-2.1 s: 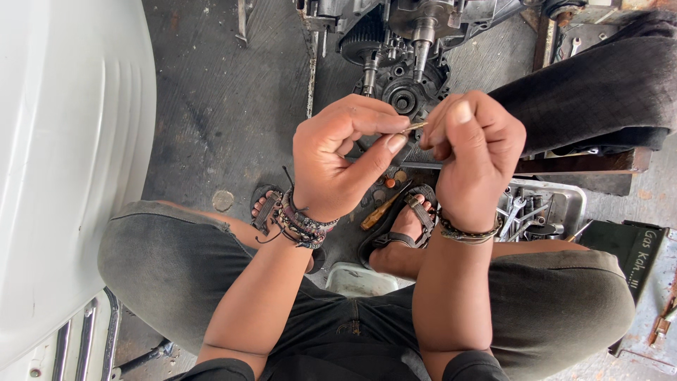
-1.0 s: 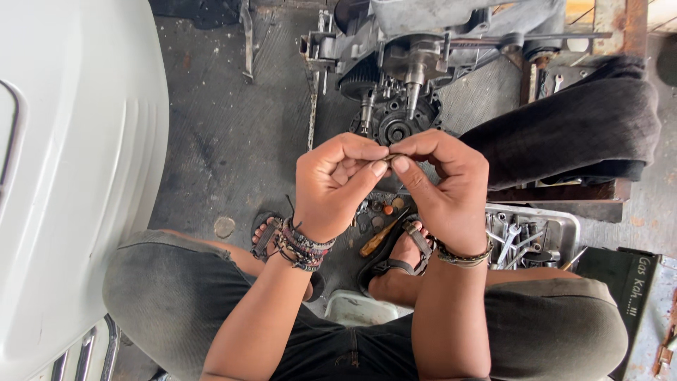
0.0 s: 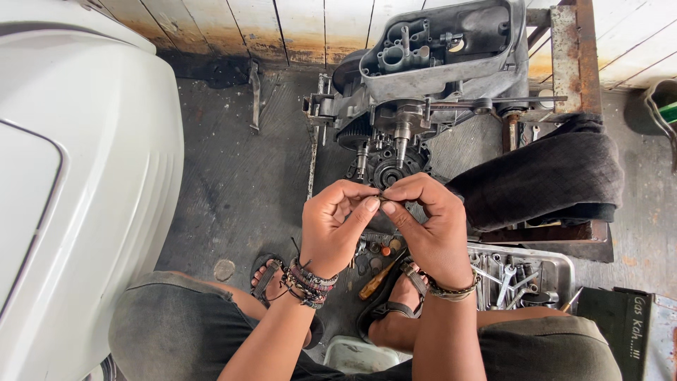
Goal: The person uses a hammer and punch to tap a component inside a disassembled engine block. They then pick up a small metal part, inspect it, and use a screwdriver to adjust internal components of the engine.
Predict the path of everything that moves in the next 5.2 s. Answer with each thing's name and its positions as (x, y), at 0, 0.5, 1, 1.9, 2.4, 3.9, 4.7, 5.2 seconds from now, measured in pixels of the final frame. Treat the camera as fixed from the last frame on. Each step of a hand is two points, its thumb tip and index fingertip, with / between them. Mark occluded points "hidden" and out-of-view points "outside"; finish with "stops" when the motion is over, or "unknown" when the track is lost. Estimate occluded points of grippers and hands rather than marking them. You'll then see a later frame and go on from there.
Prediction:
small brass carburetor jet: (381, 197) (381, 195) (383, 199) (380, 199) (382, 196) (396, 154) (398, 154) (401, 157)
left hand: (373, 199)/(376, 191) (370, 196)/(370, 189) (373, 200)/(374, 194) (374, 198)/(377, 193) (374, 199)/(377, 193) (389, 154)/(389, 143) (394, 155)/(398, 149) (396, 156)/(399, 154)
right hand: (387, 198)/(388, 194) (390, 199)/(390, 192) (394, 198)/(395, 197) (396, 197)/(388, 199) (396, 194)/(390, 196) (404, 154)/(402, 155) (403, 158)/(403, 156) (407, 161)/(407, 158)

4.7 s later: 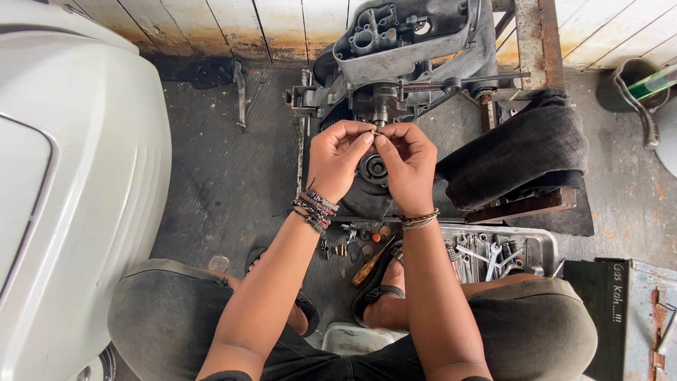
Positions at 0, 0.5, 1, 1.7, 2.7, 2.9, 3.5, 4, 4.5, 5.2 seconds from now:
small brass carburetor jet: (376, 131) (378, 133) (390, 139) (395, 141) (392, 142) (390, 142) (330, 183) (302, 229) (294, 233) (309, 215)
blue-handled screwdriver: hidden hidden hidden hidden hidden hidden (297, 263) (297, 263) (296, 261) (325, 244)
left hand: (372, 132)/(375, 126) (373, 131)/(376, 130) (384, 138)/(395, 121) (385, 140)/(402, 126) (388, 140)/(395, 140) (384, 142)/(392, 143) (333, 186)/(334, 183) (302, 227)/(302, 226) (296, 233)/(296, 233) (311, 218)/(309, 218)
right hand: (380, 135)/(380, 132) (383, 136)/(383, 133) (398, 141)/(393, 143) (399, 144)/(390, 148) (399, 141)/(392, 150) (397, 140)/(398, 144) (334, 186)/(338, 182) (304, 226)/(307, 227) (301, 253)/(301, 253) (324, 239)/(327, 235)

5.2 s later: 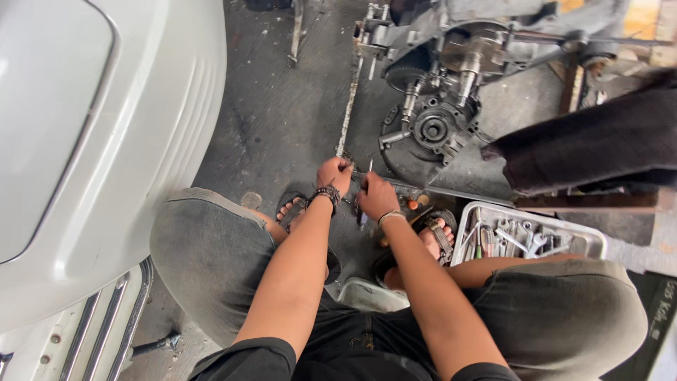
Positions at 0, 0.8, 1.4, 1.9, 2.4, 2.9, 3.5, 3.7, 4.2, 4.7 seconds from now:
small brass carburetor jet: (350, 164) (573, 100) (566, 98) (548, 102) (498, 112) (458, 112) (436, 120) (437, 118) (446, 117) (447, 118)
blue-handled screwdriver: (366, 197) outside (655, 154) (643, 157) (603, 170) (561, 156) (516, 164) (523, 164) (543, 164) (546, 164)
left hand: (352, 167)/(349, 167) (573, 97)/(569, 102) (560, 89)/(568, 92) (542, 96)/(549, 96) (494, 108)/(501, 107) (457, 112)/(457, 111) (430, 120)/(433, 118) (432, 119)/(435, 117) (444, 117)/(446, 118) (447, 119)/(448, 120)
right hand: (362, 191)/(365, 188) (606, 158)/(624, 98) (570, 160)/(565, 112) (558, 158)/(552, 110) (528, 158)/(516, 119) (495, 143)/(477, 117) (465, 142)/(449, 125) (468, 137)/(454, 125) (478, 138)/(464, 128) (480, 139)/(467, 128)

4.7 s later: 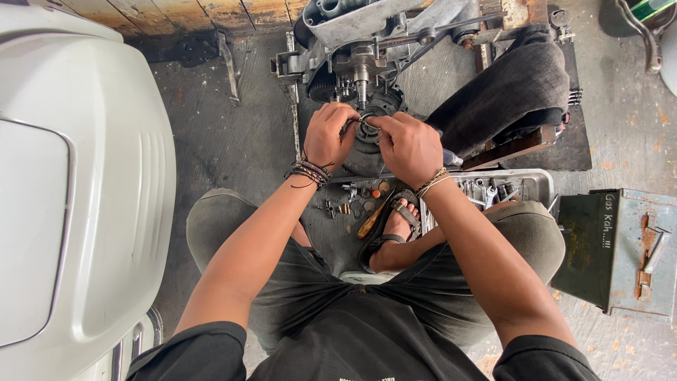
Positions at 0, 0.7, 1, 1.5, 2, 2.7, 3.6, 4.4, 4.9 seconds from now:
small brass carburetor jet: (358, 120) (359, 121) (360, 121) (368, 123) (370, 129) (370, 134) (372, 138) stops
blue-handled screwdriver: (410, 142) (417, 143) (415, 143) (420, 143) (424, 145) (427, 147) stops
left hand: (358, 120)/(358, 121) (358, 121)/(358, 122) (360, 121)/(360, 122) (361, 121)/(370, 118) (366, 128)/(369, 128) (367, 131)/(369, 133) (369, 135)/(371, 136) (371, 141)/(372, 142) (372, 141)/(373, 142)
right hand: (383, 131)/(372, 124) (392, 130)/(379, 125) (389, 132)/(376, 124) (390, 131)/(377, 126) (394, 135)/(382, 130) (396, 139)/(385, 134) (396, 141)/(384, 137) (405, 141)/(394, 138) (400, 143)/(389, 140)

